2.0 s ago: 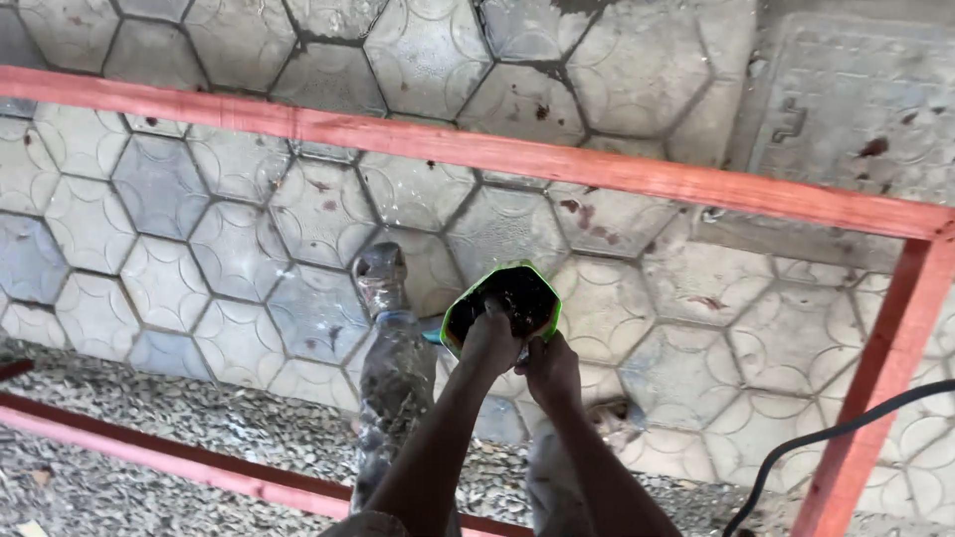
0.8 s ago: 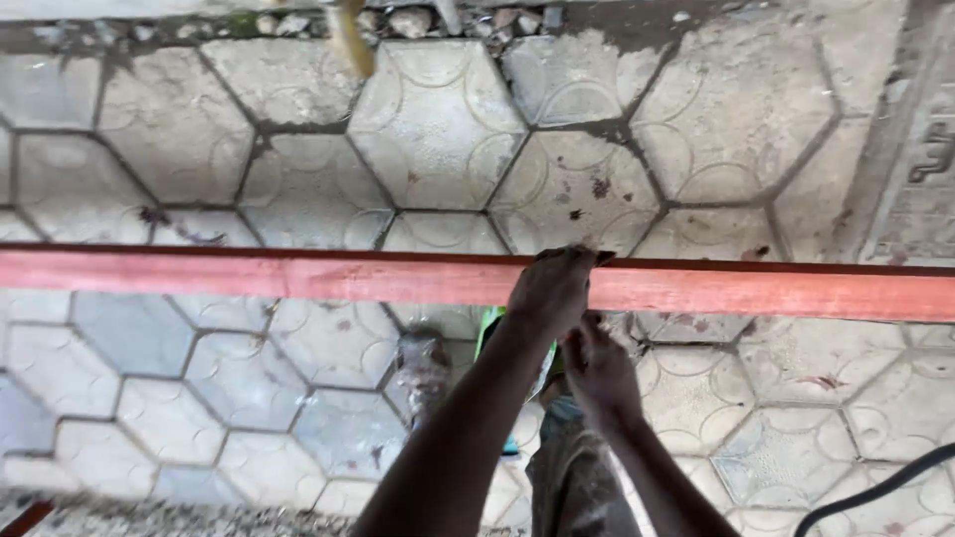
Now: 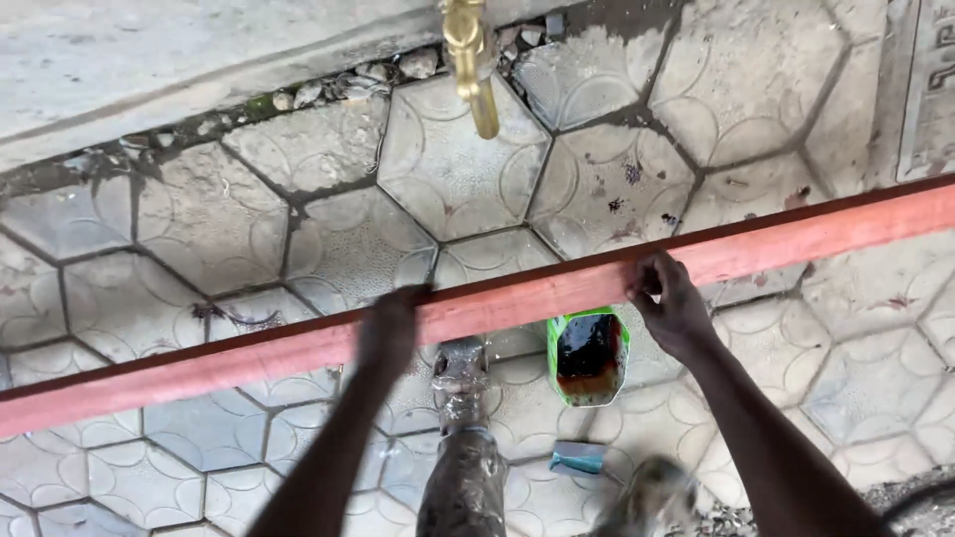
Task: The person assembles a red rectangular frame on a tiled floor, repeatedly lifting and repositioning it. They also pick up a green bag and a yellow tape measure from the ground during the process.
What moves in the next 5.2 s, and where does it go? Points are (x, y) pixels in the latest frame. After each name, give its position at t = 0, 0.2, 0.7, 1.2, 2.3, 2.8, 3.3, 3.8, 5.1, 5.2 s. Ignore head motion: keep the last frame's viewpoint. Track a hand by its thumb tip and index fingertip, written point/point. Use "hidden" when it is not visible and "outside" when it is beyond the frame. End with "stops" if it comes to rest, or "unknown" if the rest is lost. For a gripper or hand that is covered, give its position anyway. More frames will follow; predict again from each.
dark red stain-soaked pad: (415, 294) (617, 244) (547, 268) (317, 315) outside outside outside outside outside outside
left hand: (423, 296)/(426, 297) (620, 274)/(623, 247) (557, 286)/(560, 275) (316, 320)/(327, 326) outside outside outside outside outside outside
right hand: (632, 291)/(640, 277) (638, 293)/(669, 281) (633, 297)/(663, 281) (514, 327)/(535, 291) outside outside outside outside outside outside

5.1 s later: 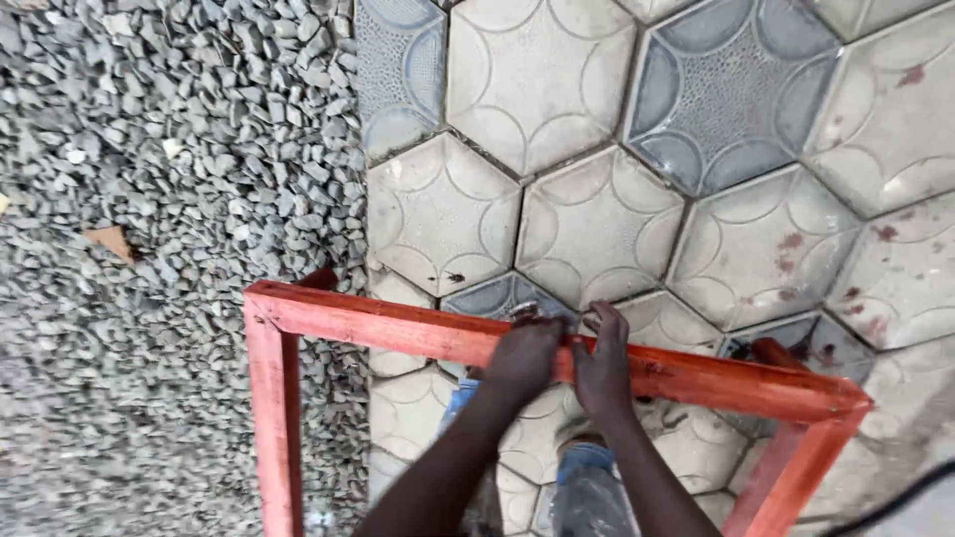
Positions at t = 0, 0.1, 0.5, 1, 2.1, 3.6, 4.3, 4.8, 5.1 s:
dark red stain-soaked pad: (552, 324) (494, 321) (252, 281) (432, 312) (731, 353) (802, 374) (328, 291) (239, 289) (243, 434)
left hand: (546, 348)/(559, 332) (500, 375)/(508, 332) (255, 301)/(259, 288) (435, 339)/(448, 316) (736, 376)/(739, 358) (790, 397)/(813, 376) (316, 317)/(338, 291) (238, 294)/(240, 286) (249, 437)/(254, 431)
right hand: (579, 337)/(591, 304) (571, 338)/(581, 304) (541, 337)/(537, 309) (627, 360)/(623, 331) (896, 388)/(915, 383) (936, 378)/(896, 357) (492, 346)/(498, 308) (386, 355)/(386, 310) (362, 351)/(366, 309)

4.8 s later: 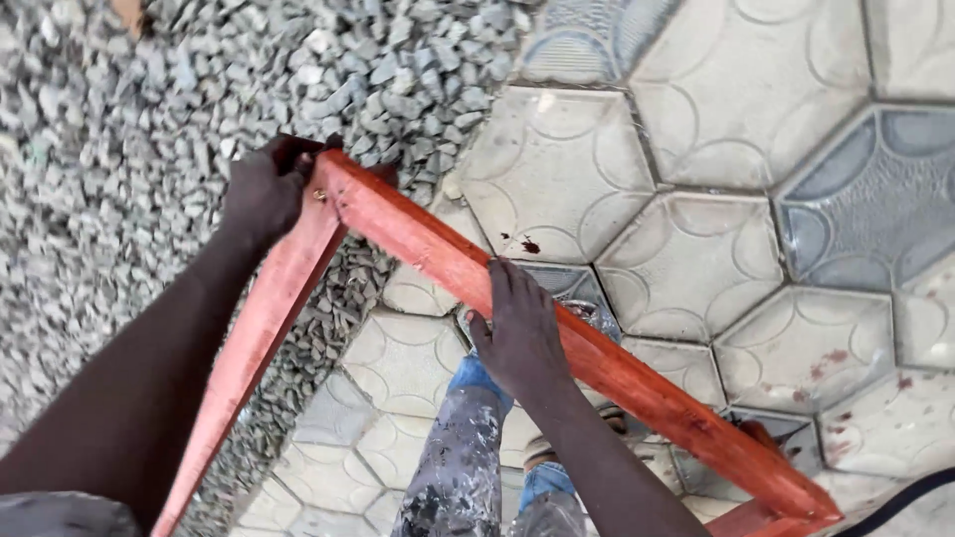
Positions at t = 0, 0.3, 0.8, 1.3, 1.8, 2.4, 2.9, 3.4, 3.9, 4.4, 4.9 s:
dark red stain-soaked pad: (309, 152) (222, 313) (254, 92) outside outside outside outside outside outside outside outside
left hand: (310, 159)/(308, 148) (231, 321)/(234, 313) (226, 88)/(220, 65) outside outside outside outside outside outside outside outside
right hand: (471, 315)/(488, 265) (453, 301)/(471, 255) (389, 357)/(406, 296) outside/(398, 487) outside outside outside outside outside outside outside

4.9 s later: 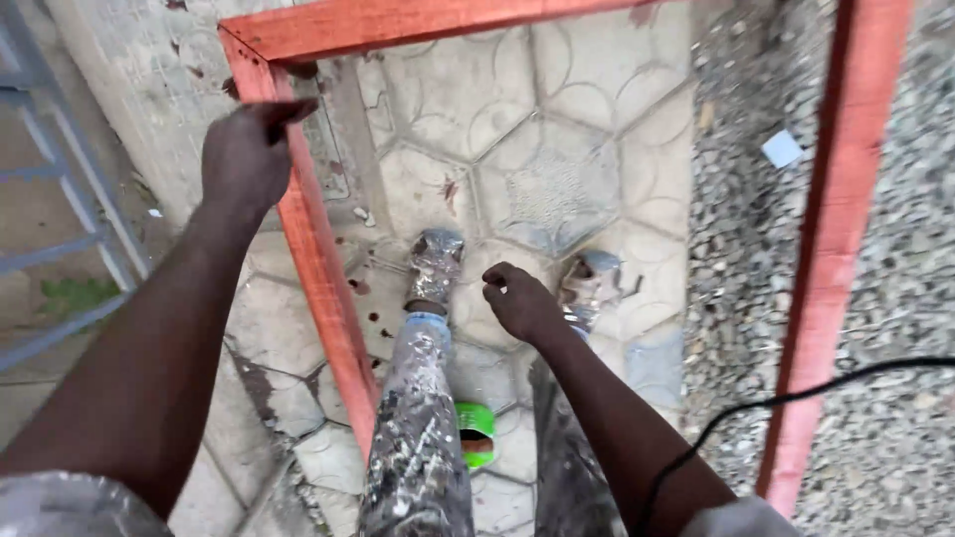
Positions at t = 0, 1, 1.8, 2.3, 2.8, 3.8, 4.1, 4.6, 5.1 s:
dark red stain-soaked pad: (286, 113) (279, 86) (331, 251) (366, 343) (401, 439) (421, 536) outside (425, 530) outside
left hand: (294, 134)/(315, 108) (287, 126)/(289, 118) (329, 283)/(326, 295) (374, 353)/(373, 343) (411, 464)/(413, 452) outside outside outside outside
right hand: (486, 287)/(484, 279) (385, 257)/(386, 252) (436, 311)/(435, 307) (494, 379)/(497, 374) (474, 428)/(474, 414) (487, 519)/(481, 511) outside outside outside

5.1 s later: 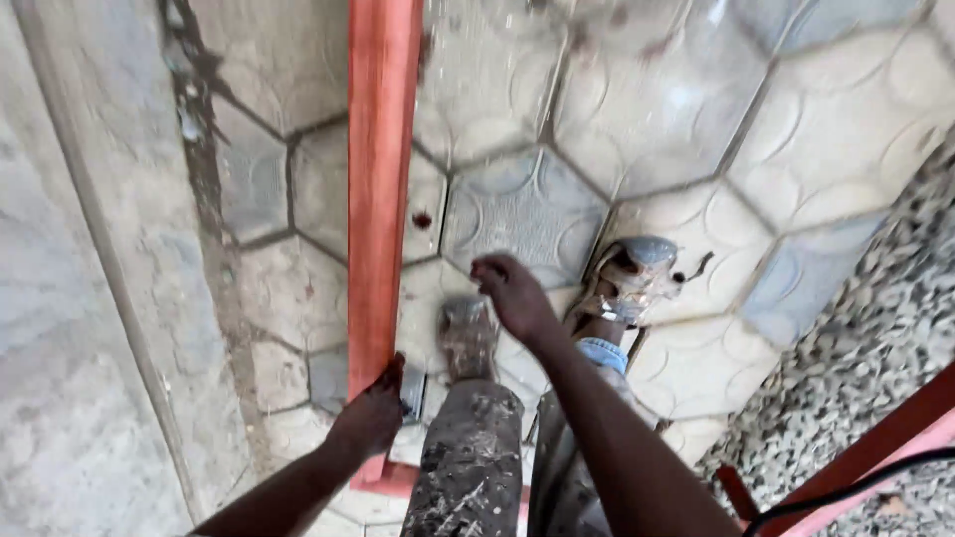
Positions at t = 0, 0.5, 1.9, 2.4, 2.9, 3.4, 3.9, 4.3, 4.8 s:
dark red stain-soaked pad: (392, 374) (400, 257) (403, 306) (395, 495) (368, 422) (393, 489) (375, 497) (452, 528) (386, 524)
left hand: (390, 426)/(388, 408) (396, 292)/(394, 281) (390, 353)/(393, 337) (404, 514)/(415, 491) (383, 446)/(377, 421) (406, 500)/(404, 479) (390, 500)/(382, 483) outside/(467, 523) outside/(407, 506)
right hand: (482, 270)/(475, 268) (461, 384)/(463, 370) (499, 437)/(497, 430) (522, 424)/(524, 410) (472, 441)/(463, 439) (468, 441)/(476, 433) (476, 418)/(485, 406) (472, 440)/(477, 433) (482, 468)/(484, 448)

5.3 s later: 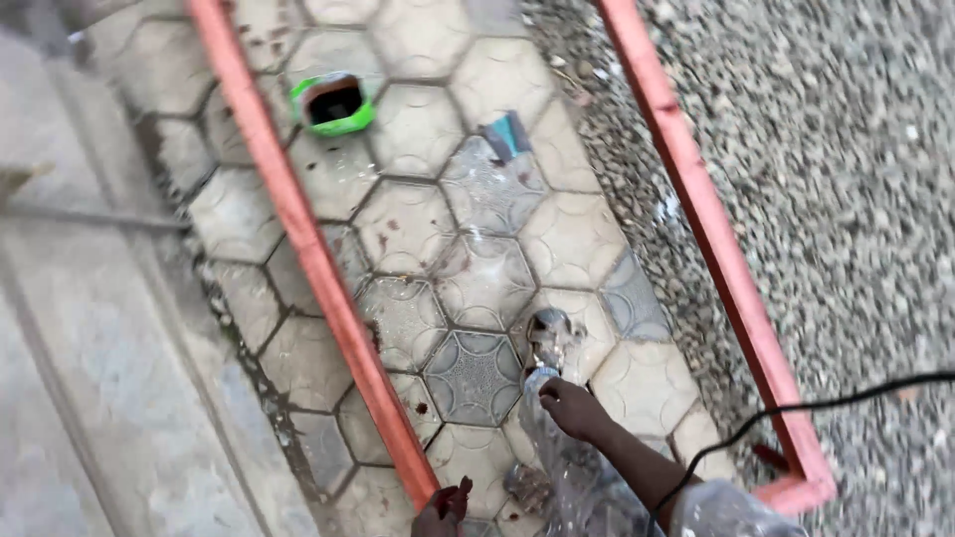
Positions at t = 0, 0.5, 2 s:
dark red stain-soaked pad: (454, 498) (436, 279) outside
left hand: (452, 488)/(455, 491) (442, 265)/(445, 270) outside
right hand: (542, 397)/(542, 399) (557, 251)/(556, 253) outside

